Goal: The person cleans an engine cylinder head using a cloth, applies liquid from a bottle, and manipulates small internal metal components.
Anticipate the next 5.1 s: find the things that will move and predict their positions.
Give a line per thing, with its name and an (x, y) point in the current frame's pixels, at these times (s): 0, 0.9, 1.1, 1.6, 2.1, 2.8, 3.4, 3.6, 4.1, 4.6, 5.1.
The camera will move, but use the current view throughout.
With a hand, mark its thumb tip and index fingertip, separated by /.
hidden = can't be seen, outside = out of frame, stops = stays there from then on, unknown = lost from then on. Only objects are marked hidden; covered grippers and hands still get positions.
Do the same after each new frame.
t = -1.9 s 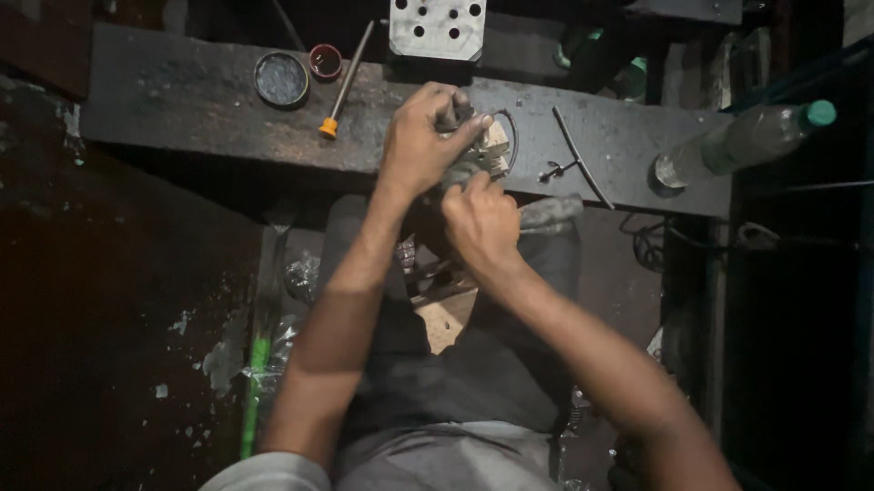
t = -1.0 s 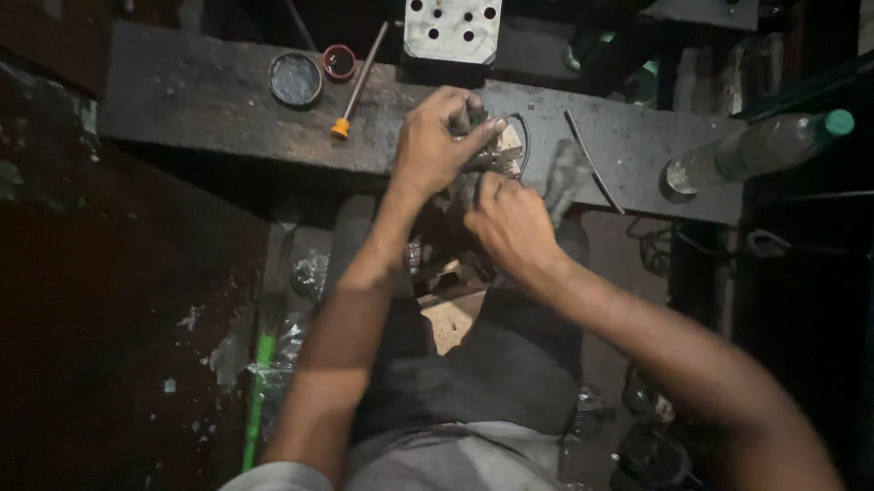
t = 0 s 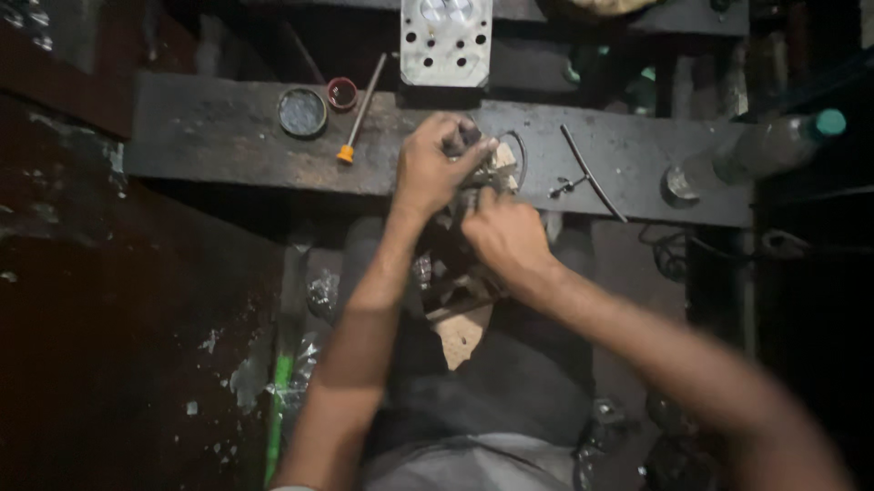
finned engine cylinder head: (478, 175) (478, 168) (480, 171) (483, 168) (475, 174) (476, 159) (478, 164) (478, 158) (474, 176) (475, 185) (504, 370)
dirty grey cloth: (544, 224) (484, 207) (477, 283) (475, 285) (499, 292) (551, 213) (469, 180) (461, 221) (472, 255) (495, 260) (669, 367)
left hand: (490, 146)/(468, 137) (493, 144)/(468, 133) (496, 147)/(470, 138) (494, 134)/(466, 135) (484, 107)/(460, 122) (479, 109)/(457, 118) (482, 109)/(464, 115) (485, 112)/(466, 116) (473, 119)/(460, 118) (439, 148)/(447, 131) (369, 382)/(401, 345)
right hand: (481, 229)/(483, 224) (480, 217)/(473, 201) (473, 208)/(463, 195) (487, 250)/(481, 224) (514, 290)/(512, 291) (474, 198)/(470, 191) (479, 206)/(478, 193) (466, 193)/(461, 187) (487, 240)/(480, 228) (512, 241)/(506, 236) (692, 393)/(675, 366)

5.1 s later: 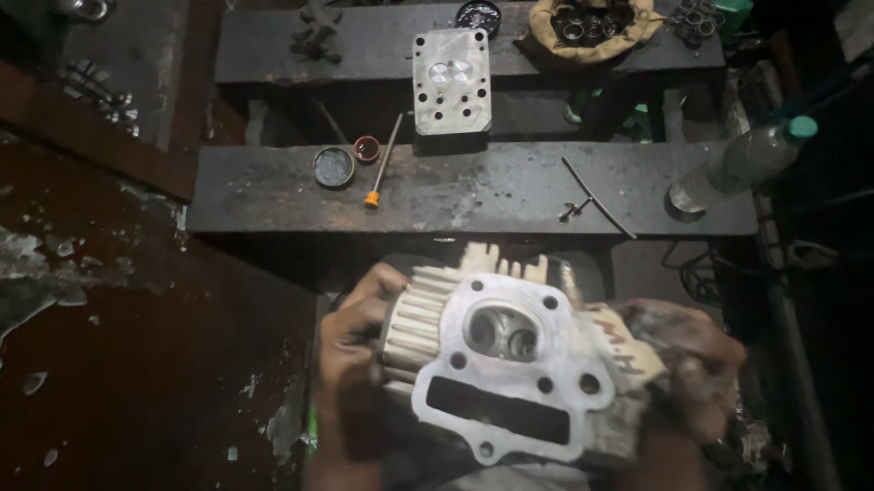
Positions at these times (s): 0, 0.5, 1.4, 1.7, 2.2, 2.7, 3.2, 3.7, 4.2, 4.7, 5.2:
finned engine cylinder head: (508, 355) (516, 391) (541, 371) (554, 381) (545, 369) (493, 367) (489, 359) (493, 351) (497, 301) (458, 206) (458, 203)
dirty grey cloth: (662, 348) (730, 406) (674, 267) (635, 260) (650, 283) (712, 344) (699, 403) (671, 315) (619, 250) (458, 293) (482, 282)
left hand: (389, 358)/(416, 336) (410, 348)/(422, 324) (452, 405)/(441, 398) (468, 454)/(469, 456) (476, 444)/(446, 396) (363, 342)/(404, 322) (342, 308)/(358, 280) (377, 358)/(377, 351) (423, 351)/(412, 314) (449, 166)/(436, 163) (445, 180)/(421, 159)
right hand: (686, 369)/(667, 347) (788, 408)/(746, 369) (687, 299)/(669, 288) (671, 269)/(637, 253) (691, 302)/(653, 297) (731, 358)/(713, 341) (708, 388)/(701, 368) (675, 331)/(677, 312) (628, 267)/(620, 252) (471, 255)/(480, 233) (493, 283)/(502, 251)

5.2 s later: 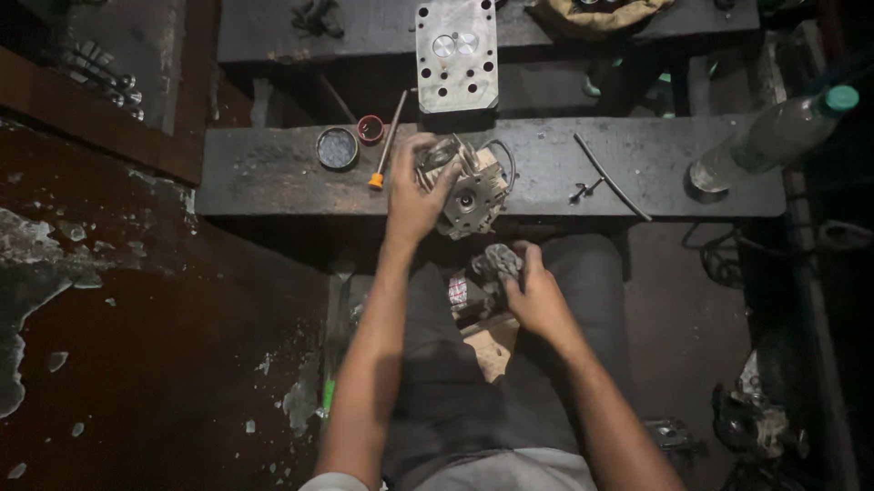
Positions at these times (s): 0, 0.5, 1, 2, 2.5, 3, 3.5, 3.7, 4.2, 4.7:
dirty grey cloth: (493, 270) (468, 293) (476, 256) (488, 266) (470, 265) (491, 261) (465, 221) (469, 216) (537, 200) (493, 289)
left hand: (454, 166)/(430, 145) (442, 243)/(438, 265) (469, 131)/(449, 121) (492, 141)/(475, 142) (493, 144)/(478, 147) (489, 138)/(475, 144) (493, 141)/(473, 148) (496, 142)/(474, 150) (497, 145)/(469, 150) (475, 131)/(443, 132)
right hand: (504, 272)/(514, 239) (470, 313)/(468, 304) (497, 230)/(487, 211) (485, 222)/(481, 209) (477, 207)/(467, 204) (520, 247)/(497, 245) (468, 214)/(476, 201) (472, 208)/(478, 208) (469, 221)/(473, 213) (497, 252)/(484, 251)

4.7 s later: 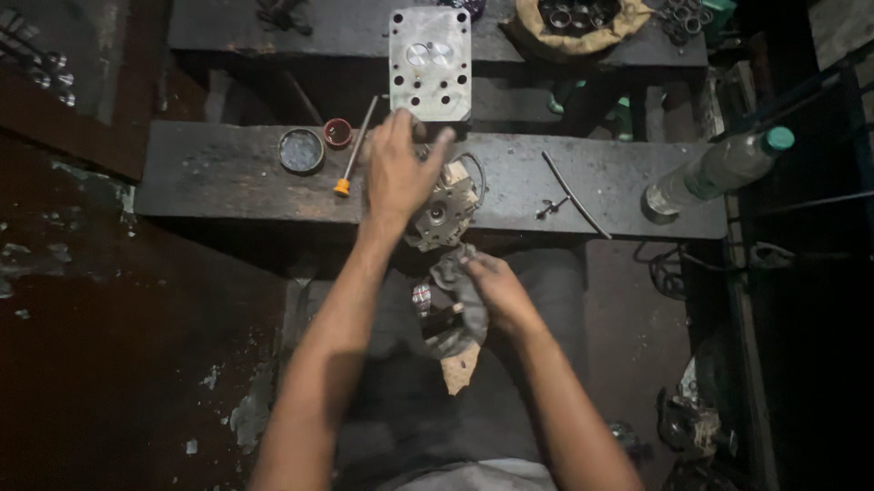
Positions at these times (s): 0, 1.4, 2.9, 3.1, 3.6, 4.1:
finned engine cylinder head: (440, 203) (434, 162) stops
dirty grey cloth: (459, 300) (464, 114) (414, 42) stops
left hand: (449, 137)/(415, 134) (472, 277)/(452, 270) (489, 278)/(478, 276) (492, 283)/(482, 283) stops
right hand: (463, 260)/(450, 257) (493, 102)/(481, 81) (399, 125)/(376, 109) (444, 147)/(426, 138) (456, 164)/(444, 152) (452, 152)/(446, 147)

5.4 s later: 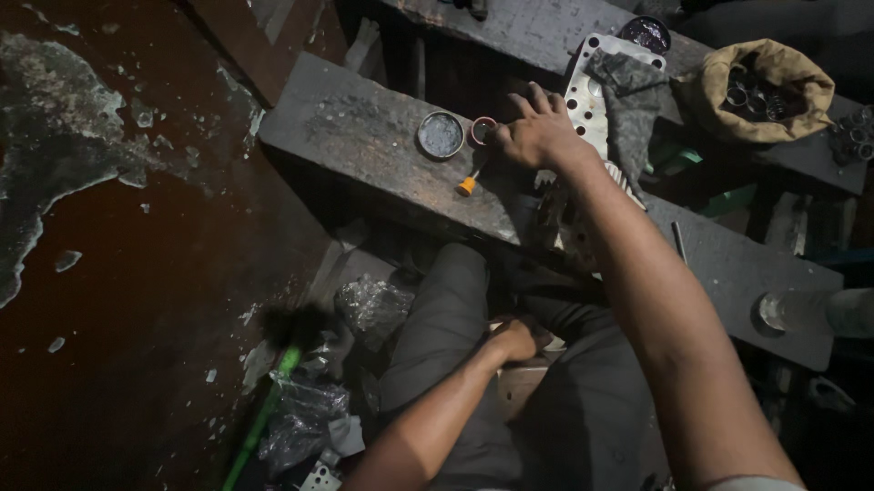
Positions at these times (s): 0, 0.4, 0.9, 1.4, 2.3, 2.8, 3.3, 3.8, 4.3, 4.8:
dirty grey cloth: (631, 102) (631, 102) (631, 102) (631, 102) (622, 111) (643, 112) (638, 122) stops
small engine valve: hidden hidden hidden hidden hidden (658, 294) (658, 294) (664, 305) (579, 176) (506, 113)
left hand: (550, 338)/(536, 327) (550, 338)/(534, 328) (551, 351)/(537, 341) (550, 355)/(534, 343) (543, 347)/(529, 339) (545, 348)/(531, 341) (545, 355)/(529, 346) (536, 361)/(532, 341) (548, 344)/(538, 338) (551, 334)/(548, 330)
right hand: (500, 132)/(510, 136) (578, 157)/(554, 150) (643, 237)/(613, 230) (627, 236)/(609, 227) (630, 131)/(647, 111) (649, 150)/(670, 140) (678, 299)/(701, 280) (662, 309)/(677, 305) (568, 183)/(594, 154) (491, 122)/(505, 96)

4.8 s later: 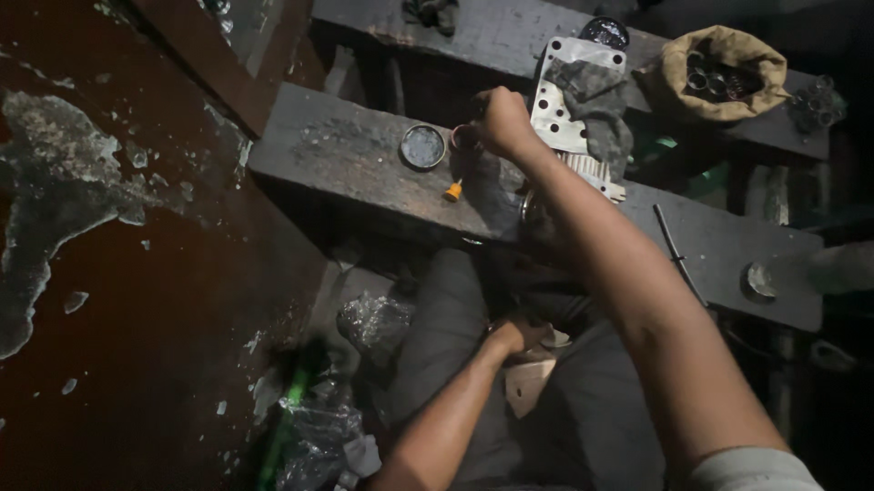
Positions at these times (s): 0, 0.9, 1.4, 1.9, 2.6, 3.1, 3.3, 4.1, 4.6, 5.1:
small engine valve: (477, 120) (624, 190) (607, 205) (593, 213) (594, 209) (594, 209) (594, 209) (594, 209) hidden hidden
small engine valve: (676, 259) (676, 259) (676, 259) (676, 259) (676, 259) (676, 259) (676, 259) (663, 213) (469, 110) (463, 122)
left hand: (550, 328)/(547, 324) (555, 342)/(538, 328) (554, 344)/(537, 338) (550, 345)/(531, 333) (550, 360)/(533, 357) (546, 359)/(533, 350) (550, 365)/(535, 355) (547, 354)/(529, 349) (539, 345)/(536, 334) (539, 346)/(535, 338)
right hand: (463, 131)/(473, 105) (624, 195)/(635, 179) (611, 205)/(622, 186) (581, 224)/(599, 199) (644, 265)/(621, 243) (591, 220)/(586, 211) (601, 219)/(594, 209) (669, 212)/(667, 219) (466, 115)/(470, 87) (466, 121)/(466, 108)

